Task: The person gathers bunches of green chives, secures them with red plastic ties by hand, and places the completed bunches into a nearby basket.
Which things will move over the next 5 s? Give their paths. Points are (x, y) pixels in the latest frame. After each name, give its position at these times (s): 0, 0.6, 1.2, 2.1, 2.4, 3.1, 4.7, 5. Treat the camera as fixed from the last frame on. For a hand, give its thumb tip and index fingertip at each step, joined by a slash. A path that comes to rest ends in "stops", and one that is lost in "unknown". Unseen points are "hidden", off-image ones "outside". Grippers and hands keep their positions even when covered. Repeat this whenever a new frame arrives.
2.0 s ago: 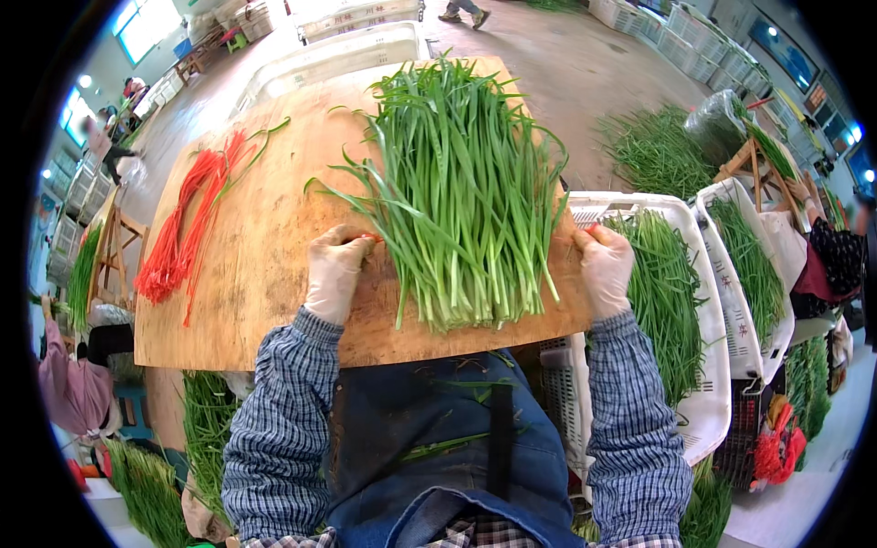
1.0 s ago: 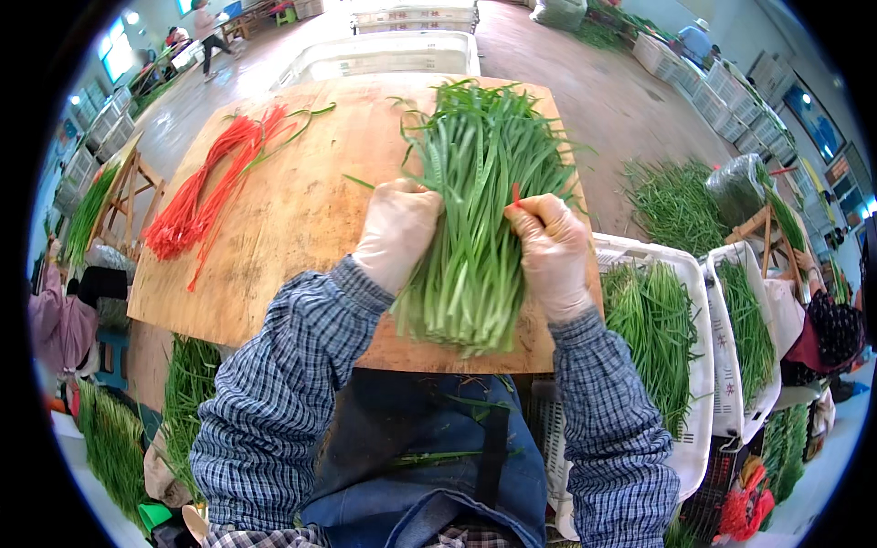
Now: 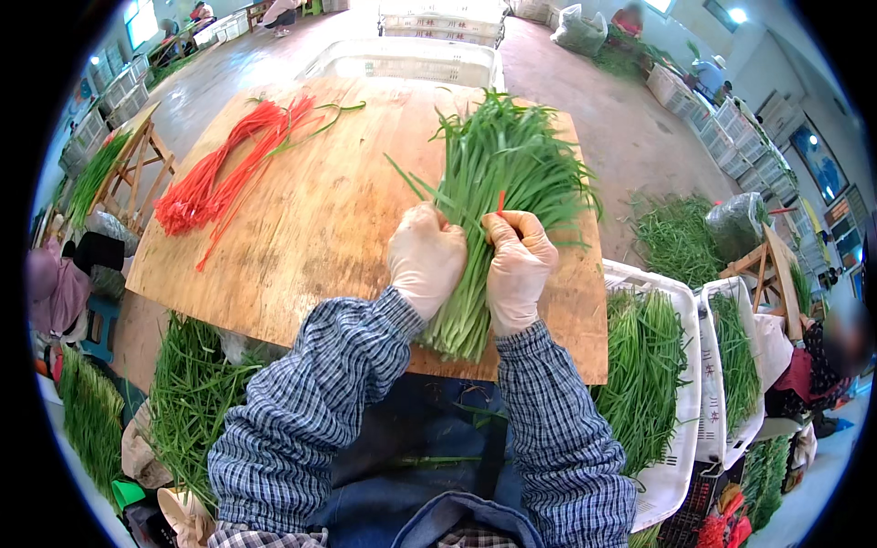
bunch of trimmed green chives: (493, 212) (484, 229) stops
single red plastic tie: (500, 205) (562, 201) (576, 305) (568, 303) stops
single green chive leaf: (330, 116) (330, 116) (330, 116) (326, 125) (268, 86) (84, 277) hidden hidden
left hand: (444, 224)/(436, 227) (443, 232)/(436, 233) (445, 230)/(445, 231) (273, 155)/(269, 159) (229, 125)/(231, 121) (82, 309)/(83, 280) unknown
right hand: (490, 218)/(490, 221) (550, 199)/(554, 203) (524, 232)/(528, 236) (667, 350)/(656, 350) (665, 352)/(654, 348) (671, 384)/(660, 376) (641, 456)/(634, 455) (628, 374)/(639, 372)

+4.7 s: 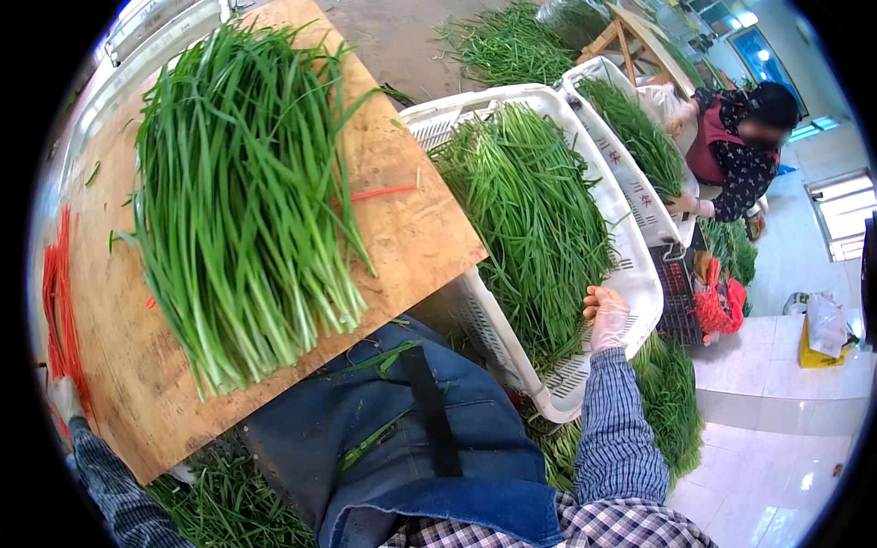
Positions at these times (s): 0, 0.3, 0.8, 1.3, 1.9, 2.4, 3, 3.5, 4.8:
bunch of long leafy chives: hidden hidden (501, 192) (498, 190) (552, 200) (587, 251) (616, 369) hidden hidden
right hand: (601, 286)/(593, 289) (534, 208)/(547, 198) (476, 177)/(501, 154) (493, 173)/(507, 157) (537, 215)/(564, 185) (567, 283)/(614, 235) (587, 382)/(663, 354) outside unknown

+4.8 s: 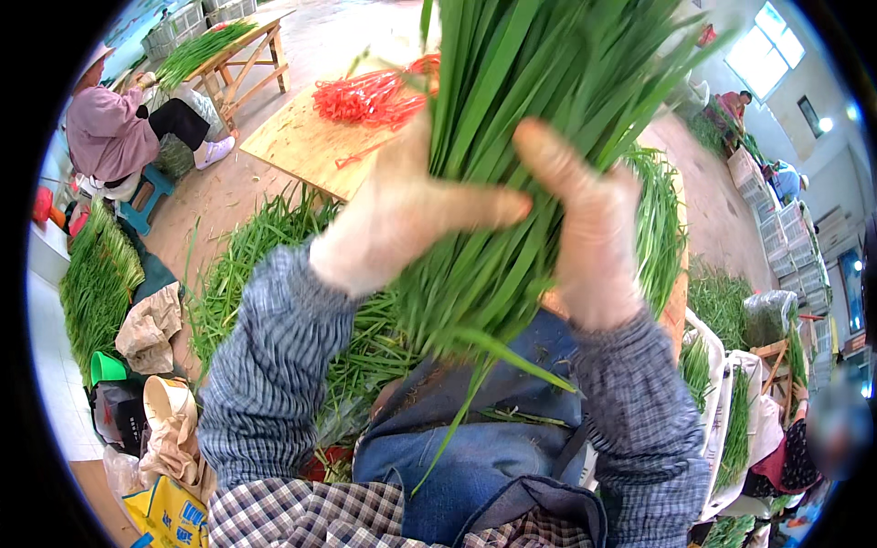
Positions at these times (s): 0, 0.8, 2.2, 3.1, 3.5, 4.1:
bunch of long leafy chives: (514, 158) (566, 18) (539, 86) (564, 106) (573, 115) (554, 116)
left hand: (522, 209)/(508, 131) (565, 36)/(555, 2) (328, 336)/(321, 305) (331, 278)/(336, 246) (418, 216)/(432, 179) (451, 224)/(461, 180)
right hand: (540, 128)/(536, 101) (571, 2)/outside outside (604, 14)/(596, 18) (624, 23)/(616, 22) (641, 31)/(634, 31)

